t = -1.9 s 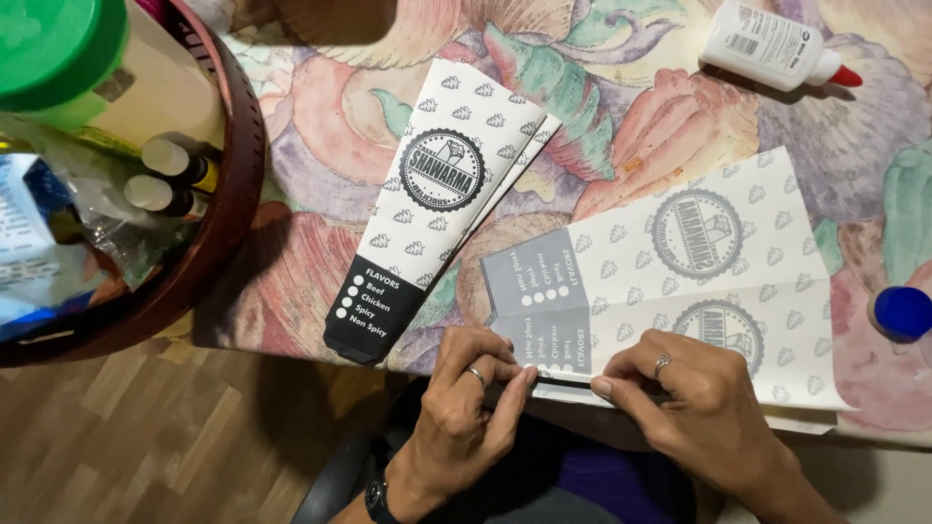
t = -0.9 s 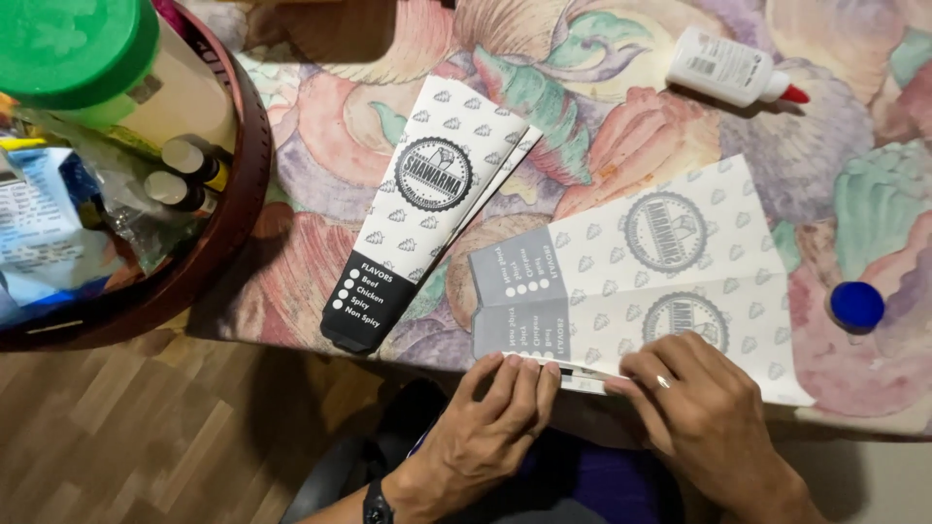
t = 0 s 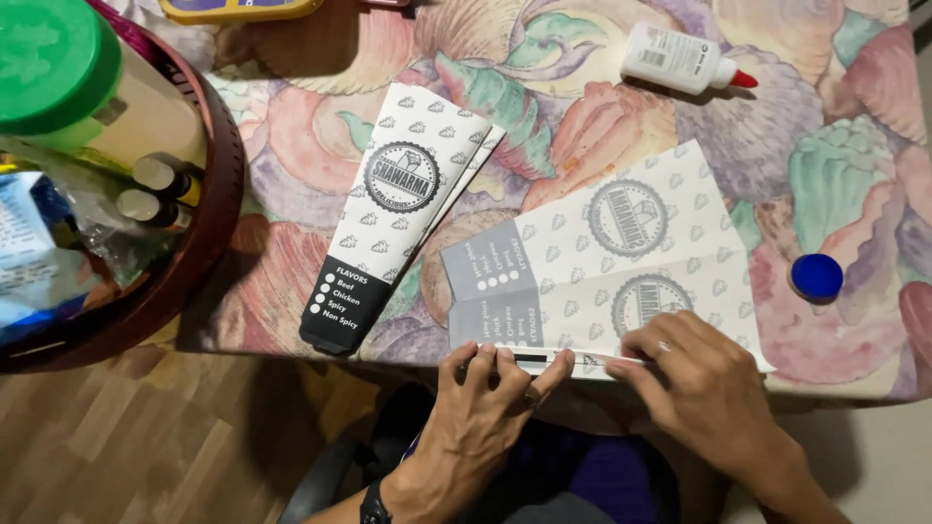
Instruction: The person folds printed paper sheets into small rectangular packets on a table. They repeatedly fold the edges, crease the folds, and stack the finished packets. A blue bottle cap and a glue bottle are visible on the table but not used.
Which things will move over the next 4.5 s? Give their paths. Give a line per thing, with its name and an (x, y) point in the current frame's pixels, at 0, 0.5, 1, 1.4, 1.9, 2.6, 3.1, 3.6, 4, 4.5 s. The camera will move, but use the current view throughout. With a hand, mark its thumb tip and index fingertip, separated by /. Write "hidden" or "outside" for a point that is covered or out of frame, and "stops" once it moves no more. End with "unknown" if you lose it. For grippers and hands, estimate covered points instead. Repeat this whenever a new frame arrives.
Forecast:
blue bottle cap: (815, 277) (815, 277) (815, 277) (815, 277) (815, 277) (670, 367) (719, 363) (674, 372) (600, 373) (538, 350)
left hand: (518, 385)/(566, 352) (493, 372)/(598, 364) (516, 378)/(600, 362) (501, 368)/(598, 361) (519, 384)/(597, 359) (536, 393)/(592, 360) (518, 383)/(596, 361) (527, 385)/(566, 362) (520, 390)/(549, 353) (545, 390)/(557, 364)
right hand: (608, 359)/(637, 360) (621, 361)/(635, 358) (652, 358)/(677, 361) (677, 357)/(703, 355) (750, 361)/(763, 345) (655, 398)/(650, 374) (694, 389)/(703, 369) (674, 407)/(673, 346) (579, 384)/(581, 352) (556, 376)/(553, 316)

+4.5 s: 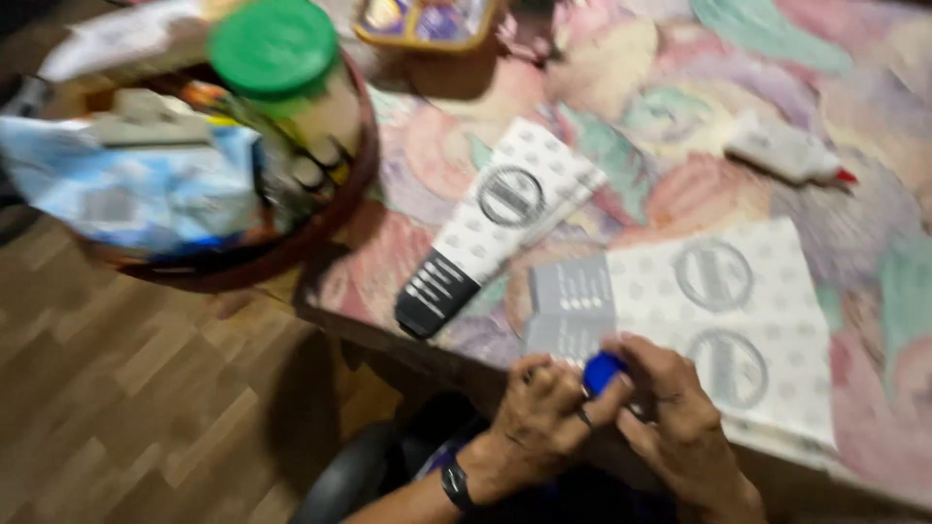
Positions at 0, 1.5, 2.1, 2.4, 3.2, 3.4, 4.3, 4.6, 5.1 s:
blue bottle cap: (603, 373) (508, 299) (506, 308) stops
printed shawarma wrapper sheet: (681, 326) (683, 328) (687, 326) (690, 330) (703, 315) (706, 312) (683, 319) (690, 356) (683, 355)
left hand: (609, 407)/(626, 384) (549, 362)/(556, 324) (573, 367)/(537, 397) (627, 413)/(629, 404) (584, 390)/(606, 386) (625, 430)/(610, 377) (634, 420)/(612, 351) (637, 414)/(607, 371) (627, 403)/(609, 361)
right hand: (616, 401)/(628, 341) (680, 414)/(680, 408) (667, 407)/(675, 396) (673, 402)/(682, 409) unknown

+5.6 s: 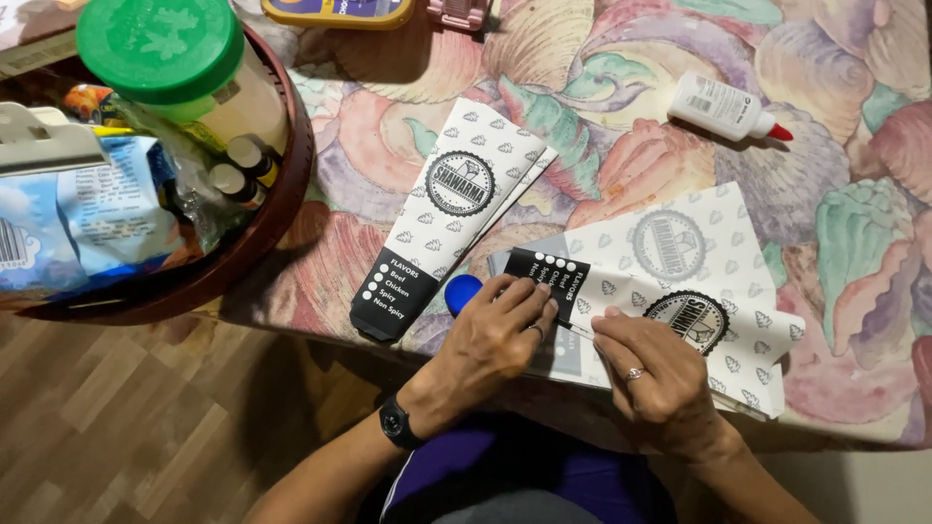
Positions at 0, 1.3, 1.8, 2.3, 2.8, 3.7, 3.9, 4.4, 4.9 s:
blue bottle cap: (463, 293) (463, 293) (463, 293) (463, 293) (463, 293) (486, 251) (491, 242) (742, 309) hidden
printed shawarma wrapper sheet: (648, 317) (658, 320) (653, 321) (639, 314) (615, 317) (635, 313) (650, 306) (628, 315) (650, 317)
left hand: (551, 311)/(549, 307) (550, 307)/(558, 309) (556, 315)/(547, 319) (554, 332)/(574, 314) (566, 367)/(604, 337) (582, 381)/(615, 360) (572, 373)/(608, 354) (557, 372)/(620, 337) (558, 379)/(614, 343)
right hand: (594, 339)/(597, 335) (692, 386)/(691, 378) (685, 383)/(691, 375) (738, 407)/(704, 379) (646, 341)/(637, 316) (526, 294)/(507, 267) (497, 271)/(477, 248) (733, 332)/(720, 305) (546, 290)/(526, 265)

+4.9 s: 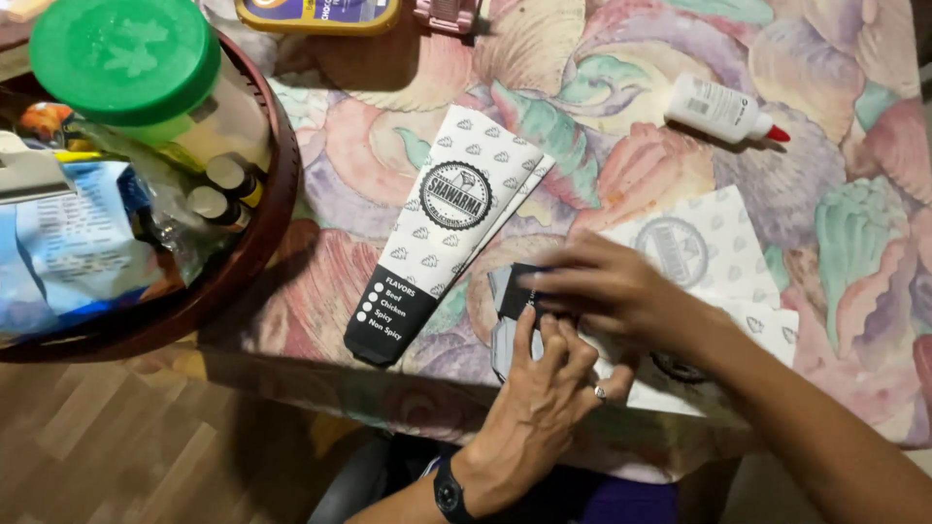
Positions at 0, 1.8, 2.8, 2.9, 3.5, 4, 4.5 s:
printed shawarma wrapper sheet: (670, 342) (667, 300) (447, 217) (439, 222) (439, 216) (441, 238) (441, 238)
printed shawarma wrapper sheet: (677, 266) (677, 266) (677, 266) (677, 266) (677, 266) (647, 309) (649, 309)
left hand: (572, 402)/(629, 364) (576, 312)/(638, 295) (422, 284)/(391, 253) (411, 294)/(384, 265) (424, 318)/(391, 254) (527, 398)/(520, 329) (543, 394)/(522, 350)
right hand: (559, 315)/(537, 289) (821, 352)/(846, 328) (817, 340)/(840, 309) (820, 343)/(841, 318) (739, 434)/(775, 364) (760, 428)/(790, 363) (756, 426)/(784, 368)

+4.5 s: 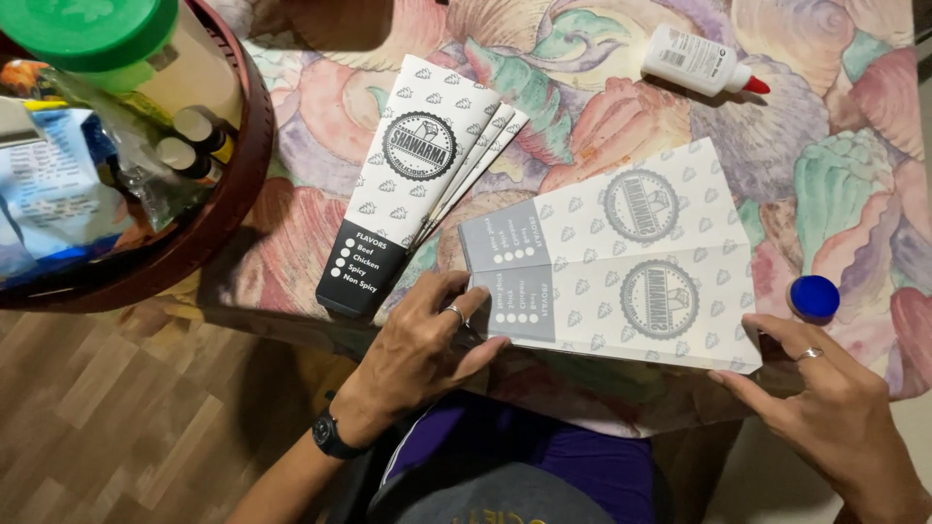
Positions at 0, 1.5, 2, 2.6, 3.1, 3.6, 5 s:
left hand: (504, 339)/(482, 295) (509, 338)/(478, 297) (526, 339)/(477, 296) (521, 330)/(503, 319) (521, 327)/(500, 321) (522, 326)/(498, 322) (493, 346)/(486, 334)
right hand: (724, 378)/(752, 319) (597, 351)/(604, 340) (600, 340)/(608, 338) (591, 352)/(605, 341) (588, 357)/(598, 343) (589, 353)/(599, 347) (582, 357)/(568, 342)

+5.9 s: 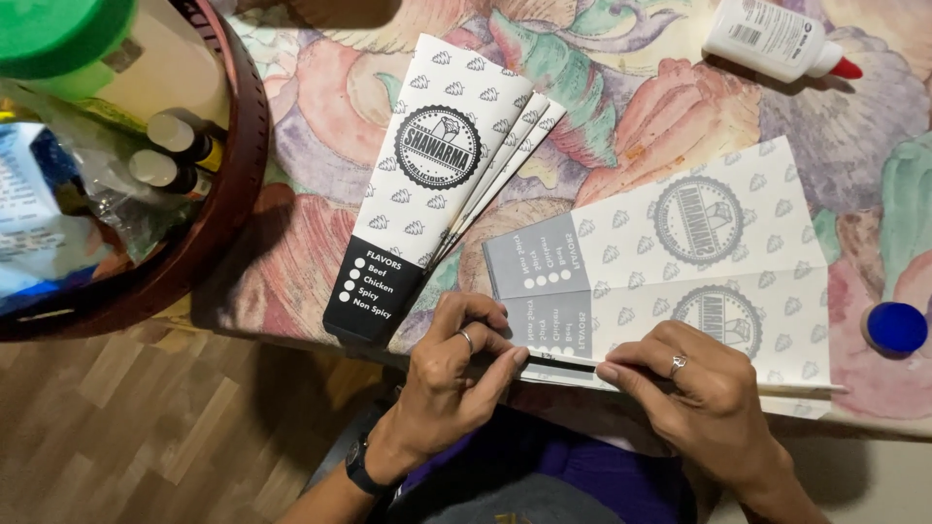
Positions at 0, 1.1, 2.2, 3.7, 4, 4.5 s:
blue bottle cap: (896, 327) (896, 327) (896, 327) (896, 327) (896, 327) (695, 381)
left hand: (521, 346)/(508, 354) (536, 398)/(560, 356) (538, 387)/(596, 365) (524, 368)/(620, 367) (542, 377)/(620, 363) (563, 393)/(617, 361)
right hand: (603, 364)/(613, 363) (630, 368)/(655, 365) (688, 380)/(705, 374) (770, 367)/(797, 371) (857, 348)/(917, 334) (678, 409)/(688, 376)

